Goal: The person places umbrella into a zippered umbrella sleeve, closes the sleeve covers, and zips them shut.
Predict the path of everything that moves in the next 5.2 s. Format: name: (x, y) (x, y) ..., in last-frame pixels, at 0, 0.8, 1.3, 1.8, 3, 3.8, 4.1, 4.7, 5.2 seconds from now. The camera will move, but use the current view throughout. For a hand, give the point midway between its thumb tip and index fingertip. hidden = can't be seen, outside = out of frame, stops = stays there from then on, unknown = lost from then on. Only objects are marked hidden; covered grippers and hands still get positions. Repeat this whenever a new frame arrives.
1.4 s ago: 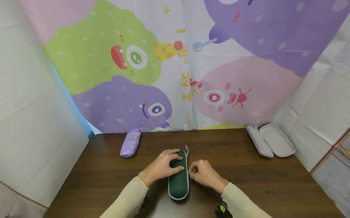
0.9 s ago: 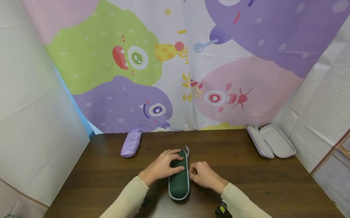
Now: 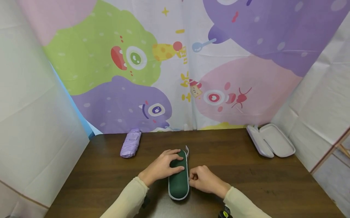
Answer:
right hand: (188, 178) (189, 183) (189, 184) (189, 187) (190, 193) (192, 191) (194, 184) (195, 169) (193, 167)

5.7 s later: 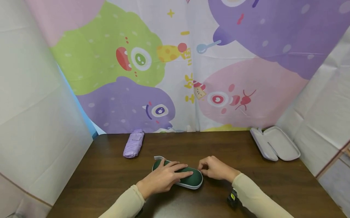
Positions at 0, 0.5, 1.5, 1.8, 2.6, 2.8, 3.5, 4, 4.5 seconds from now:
right hand: (197, 169) (197, 169) (201, 171) (202, 173) (202, 174) (203, 175) (204, 179) (201, 181) (198, 183)

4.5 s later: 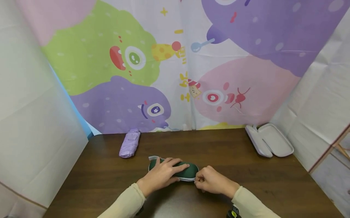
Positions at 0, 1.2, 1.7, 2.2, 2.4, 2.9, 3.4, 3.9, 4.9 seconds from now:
dark green zippered umbrella case: (174, 170) (178, 178) (184, 180) stops
left hand: (183, 169) (180, 170) (180, 173) (185, 175) (186, 179) (187, 182) stops
right hand: (194, 181) (193, 159) (188, 154) (186, 153) (186, 153) (188, 155) (190, 158) (191, 164) (192, 169)

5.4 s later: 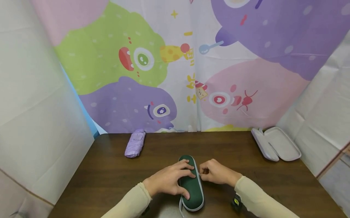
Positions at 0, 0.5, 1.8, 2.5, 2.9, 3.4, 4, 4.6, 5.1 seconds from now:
left hand: (190, 183) (191, 183) (194, 183) (194, 183) (193, 182) (194, 182) (194, 176) (191, 177) (194, 179)
right hand: (199, 173) (199, 176) (203, 183) (205, 189) (206, 192) (209, 190) (208, 176) (202, 170) (201, 169)

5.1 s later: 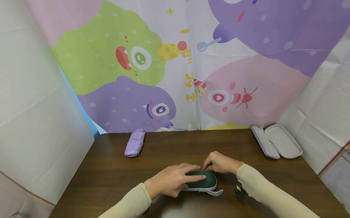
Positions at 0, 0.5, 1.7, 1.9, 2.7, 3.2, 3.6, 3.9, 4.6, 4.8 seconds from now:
right hand: (201, 168) (202, 168) (205, 168) (205, 168) (211, 171) (214, 174) (216, 175) (218, 177) (217, 184) (217, 184)

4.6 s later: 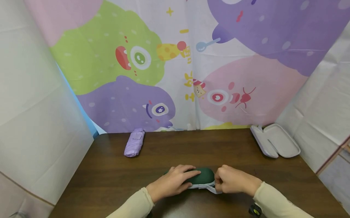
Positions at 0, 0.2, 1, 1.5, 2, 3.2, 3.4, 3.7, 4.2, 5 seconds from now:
dark green zippered umbrella case: (190, 178) (190, 178) (190, 177) (188, 176) (187, 177) (187, 177) (187, 176) (186, 174) (183, 171) (179, 167)
left hand: (194, 175) (194, 174) (194, 174) (193, 174) (192, 176) (170, 170) (169, 167) (168, 162) (167, 156) (167, 149)
right hand: (217, 183) (216, 183) (208, 185) (204, 185) (202, 170) (201, 168) (200, 169) (198, 172) (193, 172) (187, 172)

